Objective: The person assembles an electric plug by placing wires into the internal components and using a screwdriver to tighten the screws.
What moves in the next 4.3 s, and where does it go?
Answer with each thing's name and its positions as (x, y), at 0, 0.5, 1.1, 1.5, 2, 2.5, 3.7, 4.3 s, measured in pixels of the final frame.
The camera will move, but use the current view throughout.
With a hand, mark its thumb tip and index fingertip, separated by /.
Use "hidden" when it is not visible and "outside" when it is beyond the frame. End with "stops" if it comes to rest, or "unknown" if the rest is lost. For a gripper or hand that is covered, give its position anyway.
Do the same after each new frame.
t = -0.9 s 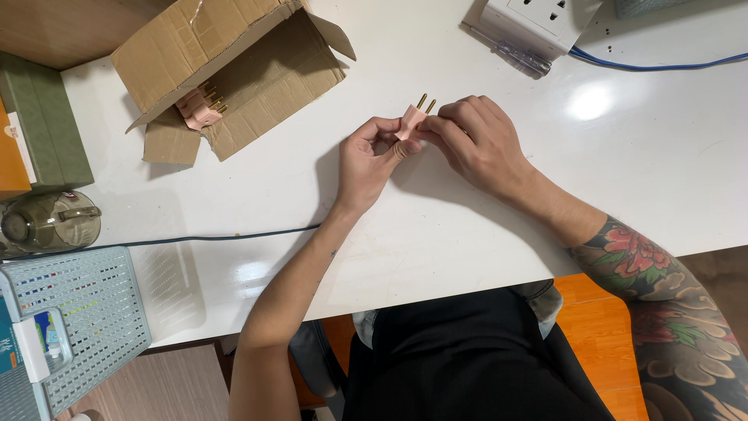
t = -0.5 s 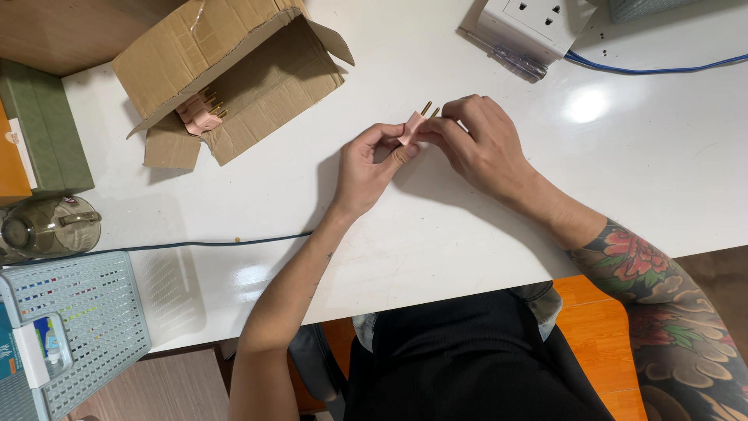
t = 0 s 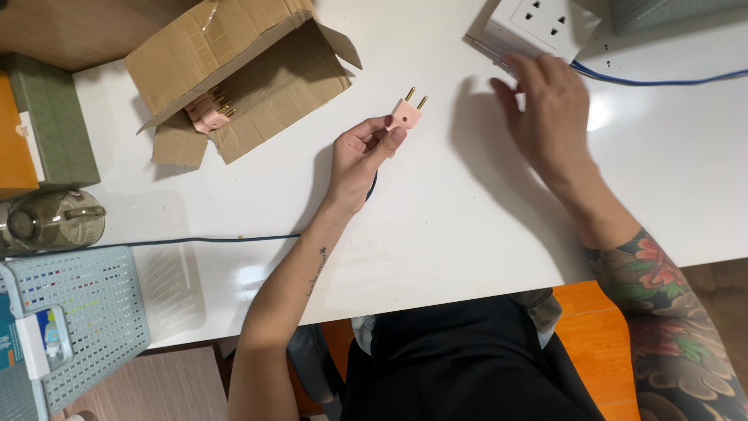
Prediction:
pink two-pin plug with dark cord: (406, 115) (389, 108) (384, 104) (385, 105) (386, 106) (378, 108) (402, 157) (407, 167)
clear-handled screwdriver: (496, 58) (479, 76) (423, 132) (420, 132) (422, 129) (427, 129) hidden (409, 165)
left hand: (400, 131)/(402, 126) (386, 126)/(386, 117) (385, 122)/(380, 113) (389, 123)/(384, 112) (389, 125)/(379, 114) (383, 124)/(368, 114) (386, 158)/(387, 163) (391, 170)/(392, 175)
right hand: (495, 79)/(507, 60) (496, 80)/(501, 74) (459, 130)/(449, 132) (456, 133)/(443, 139) (451, 134)/(441, 136) (451, 140)/(455, 127) (446, 155)/(433, 151) (444, 160)/(454, 150)

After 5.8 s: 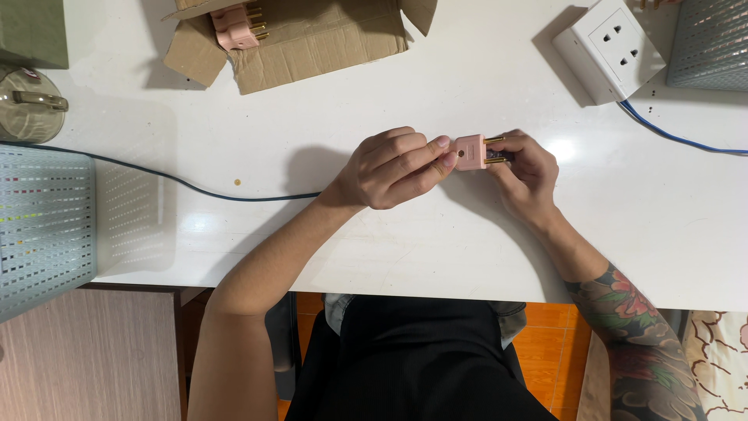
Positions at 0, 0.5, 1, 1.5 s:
pink two-pin plug with dark cord: (470, 152) (462, 137) (461, 140) (468, 131)
clear-handled screwdriver: (497, 156) (482, 162) (473, 176) (471, 188)
left hand: (451, 149)/(450, 157) (443, 135)/(445, 142) (447, 137)/(446, 144) (452, 121)/(450, 129)
right hand: (482, 160)/(490, 151) (490, 170)/(480, 183) (486, 178)/(491, 203) (482, 183)/(501, 204)

